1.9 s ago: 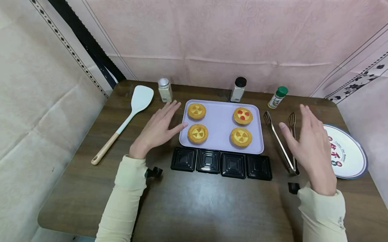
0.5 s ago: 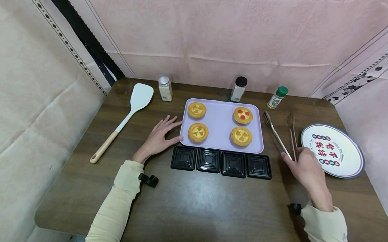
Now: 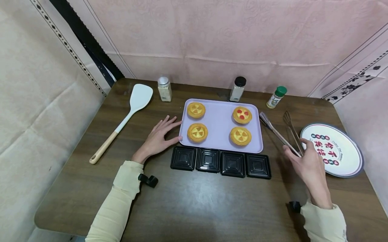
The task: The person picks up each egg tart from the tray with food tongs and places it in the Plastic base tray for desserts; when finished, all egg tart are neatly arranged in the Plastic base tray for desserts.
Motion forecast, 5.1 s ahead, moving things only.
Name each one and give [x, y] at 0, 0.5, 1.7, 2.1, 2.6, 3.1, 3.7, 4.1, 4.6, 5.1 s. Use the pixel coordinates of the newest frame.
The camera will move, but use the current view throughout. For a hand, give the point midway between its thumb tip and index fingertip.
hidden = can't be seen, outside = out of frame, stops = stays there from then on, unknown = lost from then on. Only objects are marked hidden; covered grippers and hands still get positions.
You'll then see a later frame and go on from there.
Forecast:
metal food tongs: [287, 137] [277, 128] [265, 130] [266, 129] [242, 136] [216, 160] [216, 160] [216, 160] [221, 121] [218, 120]
egg tart with red topping: [242, 115] [242, 115] [243, 115] [243, 111] [210, 122] [182, 153] stops
right hand: [293, 143] [283, 134] [271, 135] [272, 134] [252, 145] [226, 165] [225, 165] [226, 165] [229, 127] [224, 123]

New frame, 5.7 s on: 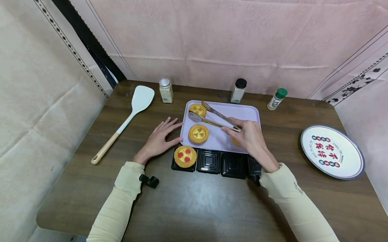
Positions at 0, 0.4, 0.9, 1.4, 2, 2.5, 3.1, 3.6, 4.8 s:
metal food tongs: [218, 120] [223, 117] [249, 144] [245, 167] [245, 167] [244, 167] [244, 167] [244, 168] [225, 142]
yellow egg tart: [197, 111] [200, 107] [211, 132] [209, 158] stops
right hand: [224, 124] [230, 122] [262, 150] [260, 172] [258, 172] [258, 172] [258, 172] [259, 172] [232, 147]

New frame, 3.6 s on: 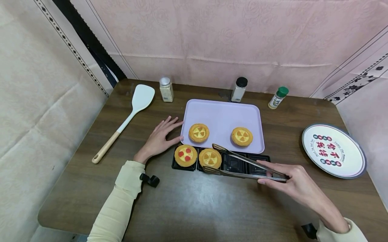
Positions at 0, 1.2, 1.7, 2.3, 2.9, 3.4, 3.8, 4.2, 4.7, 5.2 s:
metal food tongs: [245, 167] [225, 142] [225, 142] [226, 140] [250, 145] [275, 171] [273, 175] [273, 175] [273, 175] [277, 171]
yellow egg tart: [199, 133] [199, 133] [199, 132] [199, 129] [216, 131] [236, 155] [236, 161] stops
right hand: [259, 172] [232, 146] [232, 147] [234, 145] [263, 153] [291, 178] [288, 182] [287, 182] [286, 182] [292, 177]

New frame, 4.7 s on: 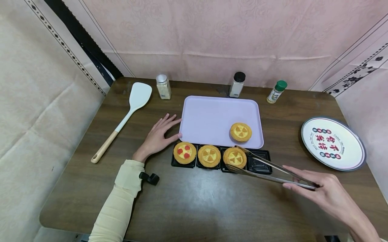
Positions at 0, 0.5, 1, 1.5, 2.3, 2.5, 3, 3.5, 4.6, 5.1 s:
metal food tongs: [272, 171] [277, 167] [278, 147] [271, 146] [271, 146] [272, 146] [292, 156] [302, 176] [305, 175] [307, 134]
yellow egg tart: [241, 132] [241, 132] [241, 132] [241, 132] [241, 132] [241, 131] [254, 135] [261, 157] [259, 161] [259, 161]
right hand: [285, 177] [291, 172] [286, 156] [280, 154] [281, 155] [282, 155] [305, 167] [319, 187] [323, 183] [315, 142]

